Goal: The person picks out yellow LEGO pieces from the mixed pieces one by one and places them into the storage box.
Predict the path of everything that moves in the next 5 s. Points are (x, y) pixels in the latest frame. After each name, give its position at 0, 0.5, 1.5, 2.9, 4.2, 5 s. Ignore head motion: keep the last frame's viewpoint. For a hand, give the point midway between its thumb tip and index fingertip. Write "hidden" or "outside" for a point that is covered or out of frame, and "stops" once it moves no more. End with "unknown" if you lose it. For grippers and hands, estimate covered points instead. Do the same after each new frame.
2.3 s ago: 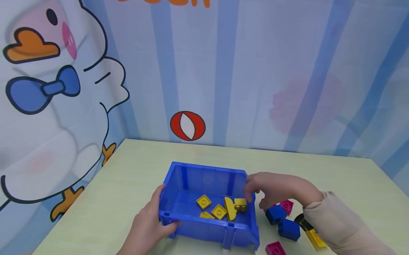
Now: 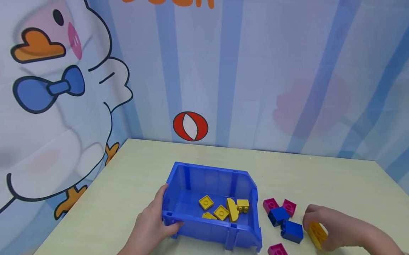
long yellow LEGO brick: (317, 235) (319, 236) (320, 238) (313, 224) (269, 198) (258, 192)
right hand: (302, 232) (303, 234) (306, 238) (299, 223) (260, 199) (251, 194)

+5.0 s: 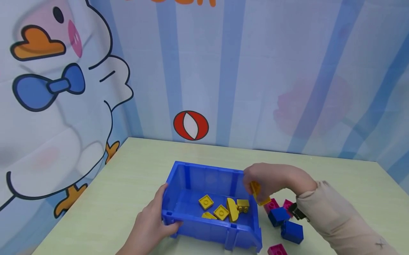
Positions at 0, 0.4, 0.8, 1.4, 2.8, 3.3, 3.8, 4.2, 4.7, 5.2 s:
long yellow LEGO brick: (258, 193) (255, 192) (252, 190) (245, 191) (220, 192) (213, 194) (206, 199) (202, 202) (198, 204) (195, 206)
right hand: (251, 194) (248, 193) (245, 192) (240, 191) (218, 193) (211, 194) (205, 198) (201, 201) (199, 204) (197, 206)

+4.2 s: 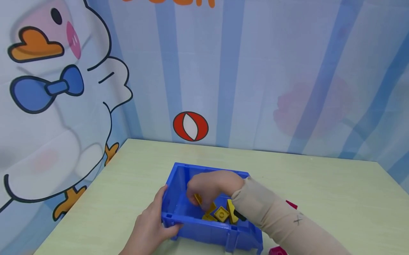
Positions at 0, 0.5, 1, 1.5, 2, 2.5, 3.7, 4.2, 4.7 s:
long yellow LEGO brick: (202, 203) (198, 206) (195, 207) (192, 208) (193, 208) stops
right hand: (201, 203) (199, 206) (197, 207) (195, 207) stops

